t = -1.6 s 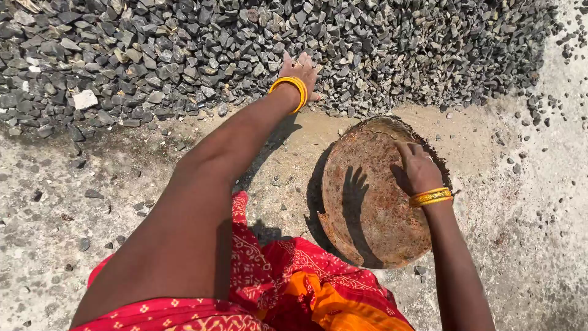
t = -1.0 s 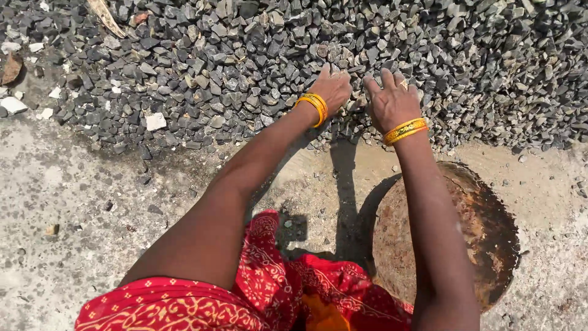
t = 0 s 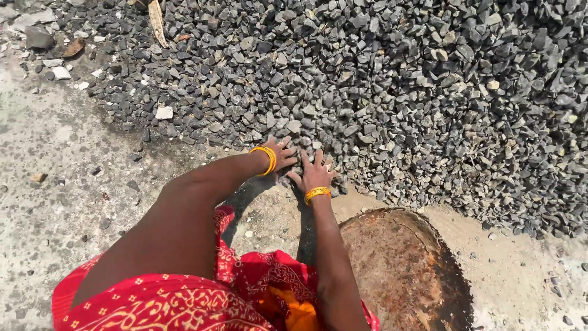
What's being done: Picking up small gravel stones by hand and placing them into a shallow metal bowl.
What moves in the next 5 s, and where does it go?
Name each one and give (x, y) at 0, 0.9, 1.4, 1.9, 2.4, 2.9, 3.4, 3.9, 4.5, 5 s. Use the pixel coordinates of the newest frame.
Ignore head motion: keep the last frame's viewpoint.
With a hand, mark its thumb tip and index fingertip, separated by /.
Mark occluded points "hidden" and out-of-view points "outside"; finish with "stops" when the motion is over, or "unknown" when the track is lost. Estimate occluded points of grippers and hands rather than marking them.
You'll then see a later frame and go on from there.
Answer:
light grey gravel stone: hidden hidden hidden hidden (314, 190) (398, 199) (427, 318) stops
handful of grey gravel: hidden hidden hidden hidden hidden hidden hidden hidden (343, 176) (435, 234)
left hand: (279, 178)/(299, 156) (292, 167)/(269, 160) (304, 162)/(305, 177) (306, 152)/(298, 152) (314, 169)/(307, 177) (398, 175)/(406, 181) (399, 188)/(406, 189) (309, 167)/(292, 160) (343, 158)/(349, 169) (448, 223)/(450, 217)
right hand: (291, 176)/(305, 152) (341, 183)/(359, 192) (314, 171)/(317, 169) (348, 186)/(352, 185) (314, 188)/(316, 187) (405, 194)/(403, 189) (443, 216)/(454, 215) (325, 188)/(341, 187) (340, 176)/(348, 169) (449, 224)/(453, 226)

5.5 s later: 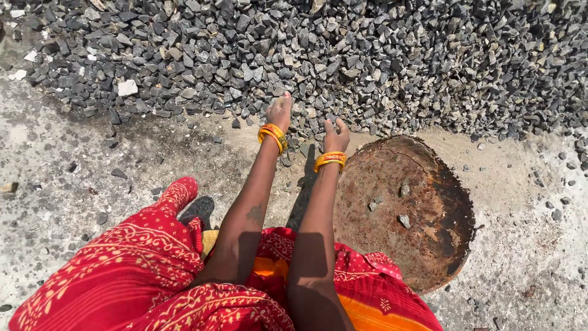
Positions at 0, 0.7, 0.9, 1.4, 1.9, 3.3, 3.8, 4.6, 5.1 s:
handful of grey gravel: hidden (297, 132) (305, 124) (412, 153) (391, 184) (391, 184) hidden hidden hidden
handful of grey gravel: hidden hidden hidden hidden hidden (333, 134) (411, 163) (380, 190) (380, 190)
left hand: (288, 94)/(281, 98) (291, 101)/(289, 120) (301, 93)/(301, 112) (423, 133)/(430, 134) (323, 94)/(323, 94) (333, 109)/(337, 117) (407, 154)/(410, 145) (287, 119)/(269, 120) (286, 108)/(295, 123)
right hand: (329, 120)/(337, 120) (304, 124)/(302, 120) (312, 118)/(311, 109) (430, 149)/(435, 144) (361, 117)/(365, 112) (341, 127)/(339, 117) (431, 155)/(440, 152) (282, 139)/(298, 133) (296, 139)/(298, 128)

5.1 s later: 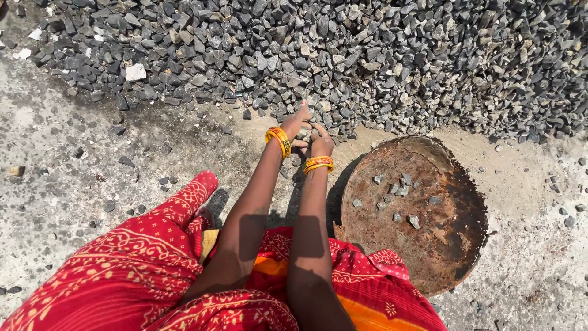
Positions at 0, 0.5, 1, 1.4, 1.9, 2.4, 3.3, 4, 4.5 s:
handful of grey gravel: (306, 132) (362, 137) (377, 162) (389, 182) (389, 182) (389, 182) hidden hidden hidden
handful of grey gravel: hidden hidden hidden hidden (297, 152) (313, 132) (394, 189) stops
left hand: (304, 102)/(312, 118) (367, 117)/(375, 123) (395, 136)/(407, 139) (282, 120)/(269, 123) (297, 128)/(290, 141) (306, 107)/(312, 118) (360, 121)/(366, 124) (313, 120)/(297, 109) (312, 122)/(311, 120)
right hand: (312, 134)/(314, 122) (374, 133)/(376, 123) (433, 144)/(439, 138) (308, 140)/(311, 142) (297, 145)/(304, 150) (320, 128)/(320, 120) (399, 137)/(415, 136) (324, 140)/(347, 133) (305, 129)/(308, 123)

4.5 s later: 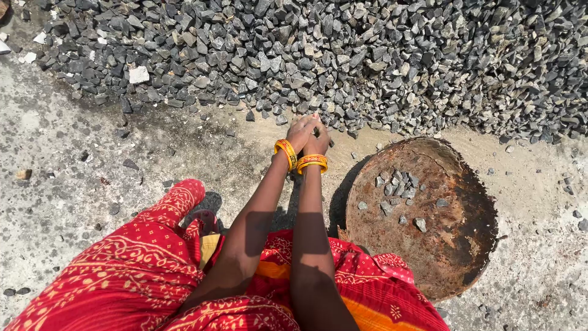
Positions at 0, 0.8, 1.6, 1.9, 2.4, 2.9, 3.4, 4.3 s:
handful of grey gravel: (315, 132) (380, 135) (392, 197) (392, 197) (392, 197) (392, 197) hidden hidden
handful of grey gravel: hidden hidden hidden (300, 154) (300, 153) (341, 130) (434, 176) (390, 177)
left hand: (315, 118)/(314, 116) (388, 116)/(385, 105) (349, 100)/(344, 96) (299, 134)/(280, 136) (304, 125)/(287, 136) (344, 108)/(350, 116) (452, 171)/(463, 154) (317, 121)/(302, 111)
right hand: (309, 125)/(312, 120) (395, 134)/(398, 124) (362, 122)/(362, 116) (306, 143)/(313, 144) (305, 136)/(301, 141) (354, 121)/(348, 117) (471, 172)/(474, 166) (310, 125)/(318, 121)

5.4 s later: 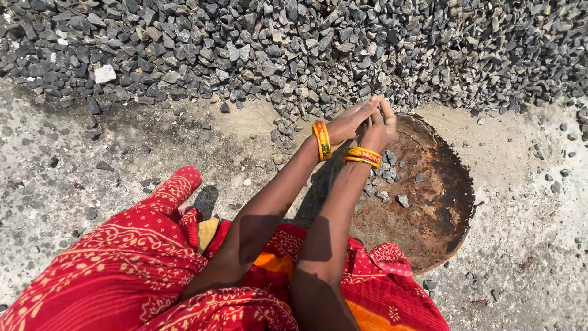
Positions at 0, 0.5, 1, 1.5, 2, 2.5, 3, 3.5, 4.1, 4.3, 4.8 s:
handful of grey gravel: (367, 122) (372, 161) (372, 161) hidden hidden hidden hidden hidden hidden hidden hidden
handful of grey gravel: hidden hidden (286, 123) (280, 126) (291, 126) (289, 126) (321, 108) (362, 144) stops
handful of grey gravel: hidden hidden hidden hidden hidden hidden hidden hidden hidden (304, 117) (302, 105)
left hand: (374, 101)/(381, 96) (309, 81)/(311, 79) (283, 102)/(277, 109) (272, 91)/(279, 107) (286, 99)/(278, 107) (287, 93)/(293, 108) (318, 82)/(323, 85) (363, 102)/(374, 99) (296, 88)/(277, 82) (303, 95)/(295, 95) (292, 66)/(301, 80)
right hand: (378, 107)/(384, 101) (343, 95)/(350, 87) (279, 118)/(288, 112) (287, 118)/(285, 110) (300, 118)/(301, 112) (294, 121)/(293, 110) (329, 100)/(329, 90) (420, 111)/(426, 103) (296, 108)/(307, 103) (298, 107)/(302, 101) (306, 99)/(304, 90)

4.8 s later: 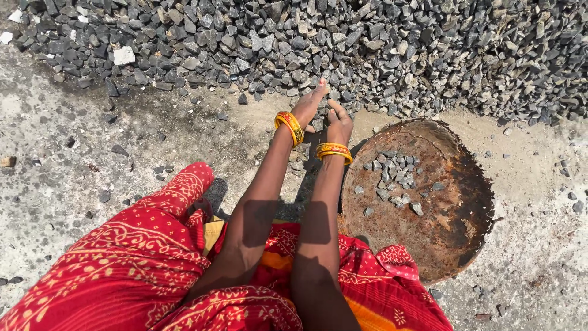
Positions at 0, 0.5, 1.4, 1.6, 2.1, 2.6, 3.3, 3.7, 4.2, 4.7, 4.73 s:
handful of grey gravel: (322, 112) (405, 142) (388, 166) (388, 166) (388, 166) hidden hidden hidden hidden hidden hidden
handful of grey gravel: hidden hidden (303, 137) (304, 136) (320, 127) (391, 170) (391, 170) (391, 170) (391, 170) hidden hidden
handful of grey gravel: hidden hidden hidden hidden hidden hidden (311, 123) (309, 129) (322, 115) (423, 138) (430, 144)
left hand: (322, 79)/(328, 91) (406, 108)/(432, 119) (307, 123)/(288, 123) (310, 118)/(298, 124) (325, 100)/(323, 114) (422, 138)/(431, 136) (310, 100)/(301, 104) (308, 99)/(309, 114) (319, 86)/(323, 98) (420, 126)/(434, 125) (424, 132)/(437, 129)
right hand: (330, 111)/(329, 101) (438, 128)/(439, 119) (303, 135)/(311, 138) (306, 131)/(310, 139) (329, 114)/(321, 122) (461, 121)/(458, 125) (314, 124)/(317, 117) (313, 135)/(313, 120) (328, 121)/(331, 107) (437, 132)/(439, 126) (443, 135)/(444, 129)

